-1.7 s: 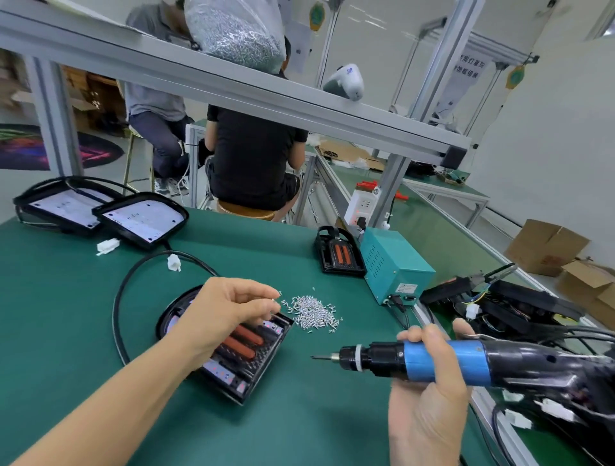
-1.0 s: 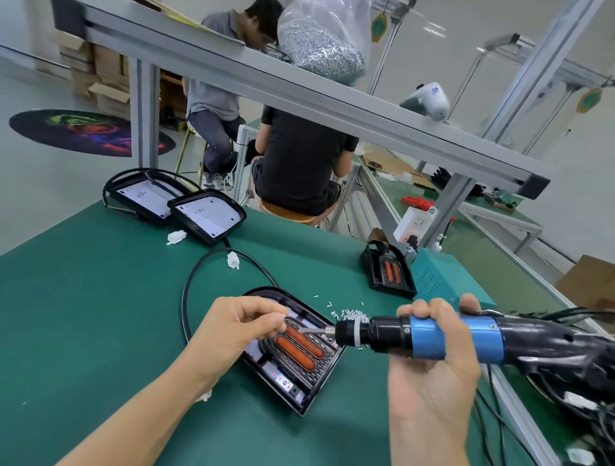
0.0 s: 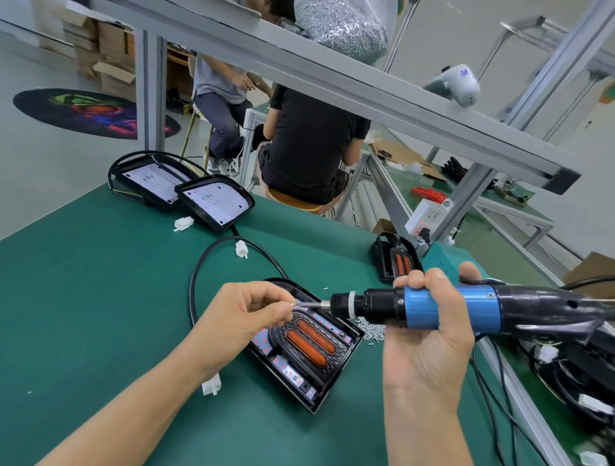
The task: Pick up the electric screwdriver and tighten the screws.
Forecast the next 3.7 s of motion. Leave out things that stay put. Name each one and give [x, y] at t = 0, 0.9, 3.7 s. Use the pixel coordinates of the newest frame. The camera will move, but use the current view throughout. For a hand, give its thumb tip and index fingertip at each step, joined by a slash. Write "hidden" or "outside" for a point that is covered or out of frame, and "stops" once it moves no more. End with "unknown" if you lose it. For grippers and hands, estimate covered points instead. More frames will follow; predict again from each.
blue and black electric screwdriver: [461, 308] [413, 266] [568, 429]
small silver screw: [297, 305] [290, 277] hidden
left hand: [290, 308]/[298, 306] [280, 277]/[286, 281] [342, 310]/[343, 314]
right hand: [421, 272]/[463, 262] [379, 240]/[408, 234] [486, 360]/[502, 356]

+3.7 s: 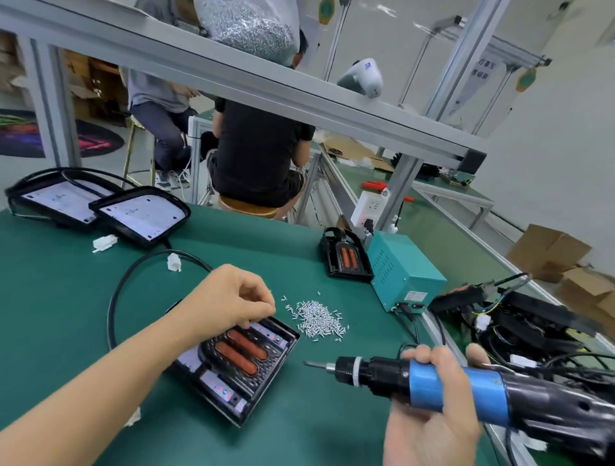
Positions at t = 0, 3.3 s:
left hand: [271, 312]/[270, 316] [277, 310]/[289, 310]
right hand: [400, 340]/[416, 334] [419, 343]/[425, 336]

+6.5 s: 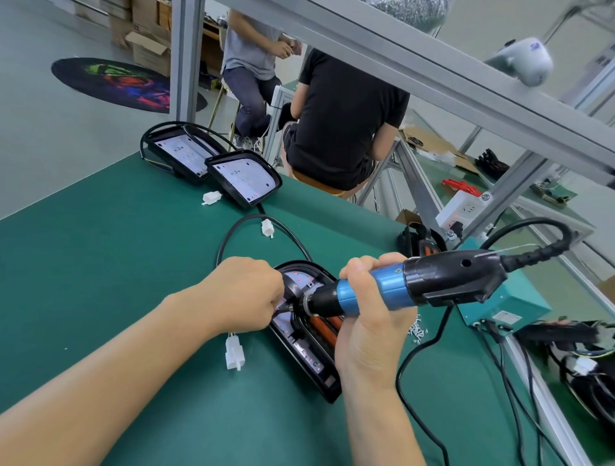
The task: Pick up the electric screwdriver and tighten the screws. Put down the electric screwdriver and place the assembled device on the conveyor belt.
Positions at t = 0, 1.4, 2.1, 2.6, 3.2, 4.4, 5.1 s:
blue and black electric screwdriver: [399, 285] [519, 402] [536, 414] stops
black lamp assembly with orange strips: [309, 327] [309, 327] [309, 327] [315, 320] [370, 281] [389, 296] [422, 294]
left hand: [258, 293]/[262, 299] [232, 295]/[220, 268] [208, 292]/[237, 269] [223, 297]/[228, 294] [262, 292]/[253, 296] [300, 293]/[303, 277] [283, 285]/[267, 285]
right hand: [347, 262]/[374, 266] [482, 361]/[509, 395] [390, 317]/[402, 294] [320, 315]/[331, 318] [379, 281]/[372, 289] [399, 295]/[389, 307] [435, 297]/[415, 304]

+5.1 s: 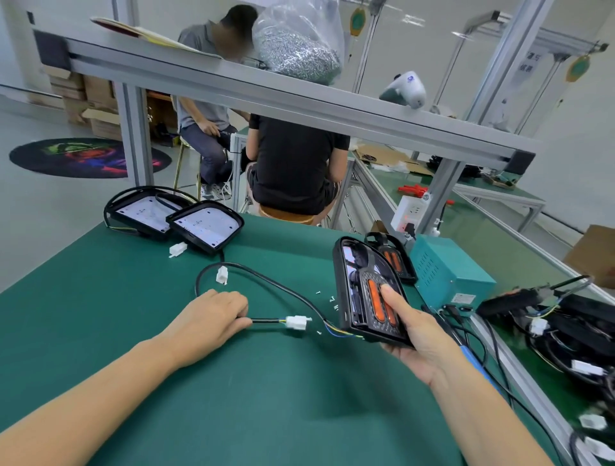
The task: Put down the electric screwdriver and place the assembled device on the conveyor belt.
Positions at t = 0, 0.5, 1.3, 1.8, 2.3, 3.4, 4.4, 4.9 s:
black lamp assembly with orange strips: [373, 293] [340, 305] [376, 290] [317, 273] [311, 283] [340, 296] [385, 315] [514, 384]
left hand: [253, 314]/[239, 317] [275, 277]/[285, 276] [287, 250]/[269, 263] [307, 213]/[312, 223] [301, 245]/[308, 252] [303, 244]/[328, 273] [349, 289]/[340, 272] [468, 339]/[470, 323]
right hand: [379, 293]/[369, 303] [343, 298]/[329, 313] [363, 302]/[340, 298] [328, 269]/[308, 282] [321, 278]/[300, 294] [342, 293]/[342, 297] [398, 334]/[407, 297] [518, 414]/[547, 376]

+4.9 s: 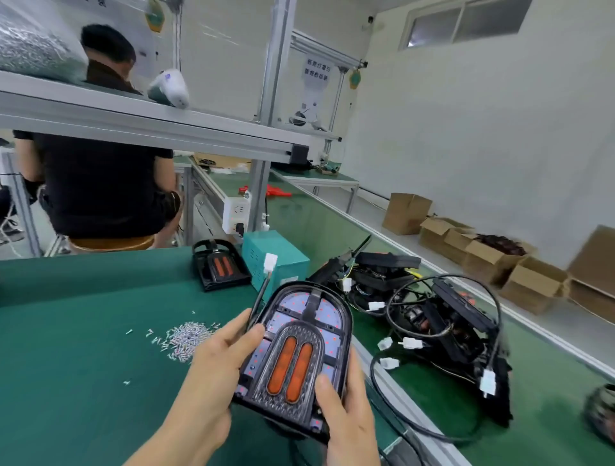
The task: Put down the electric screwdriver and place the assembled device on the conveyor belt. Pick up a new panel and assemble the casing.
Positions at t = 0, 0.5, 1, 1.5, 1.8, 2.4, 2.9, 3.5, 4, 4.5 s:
black lamp assembly with orange strips: [296, 357] [373, 335] [408, 310] [429, 265] [451, 241] [437, 272] [431, 275] [438, 276] [438, 276] hidden
left hand: [265, 329]/[267, 312] [336, 308]/[334, 292] [372, 287]/[365, 275] [395, 248]/[398, 241] [420, 231]/[421, 239] [415, 277]/[415, 255] [394, 290]/[405, 269] [270, 290]/[272, 266] [79, 341]/[83, 310] outside
right hand: [307, 380]/[331, 334] [380, 354]/[402, 316] [423, 317]/[445, 284] [446, 262]/[461, 240] [476, 246]/[482, 228] [466, 272]/[475, 267] [458, 261]/[461, 261] [323, 262]/[329, 248] [154, 305]/[168, 281] [31, 382]/[51, 341]

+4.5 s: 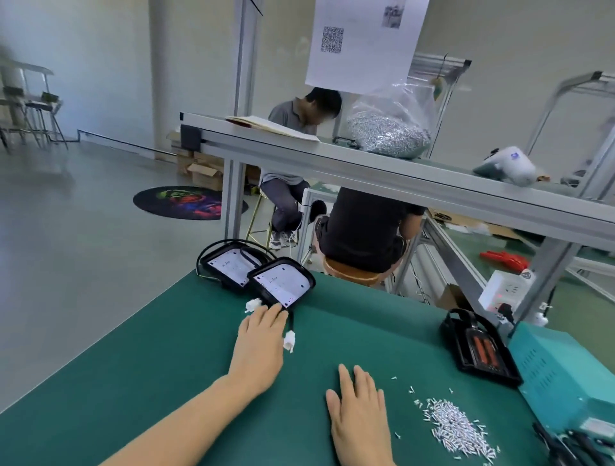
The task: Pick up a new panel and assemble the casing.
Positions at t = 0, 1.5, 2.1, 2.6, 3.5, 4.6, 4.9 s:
black housing with white LED panel: [283, 282] [302, 363] [305, 363] [309, 365] [331, 422] [330, 409] [329, 398]
left hand: [277, 329]/[285, 299] [301, 415]/[318, 414] [275, 345]/[250, 332] outside/[273, 397] [293, 360]/[293, 371] [299, 376]/[292, 360] [296, 371]/[291, 357]
right hand: [332, 383]/[343, 354] [352, 373]/[342, 379] [315, 388]/[342, 359] [330, 408]/[329, 388] [368, 410]/[352, 396] [435, 357]/[450, 355] [455, 364]/[458, 358]

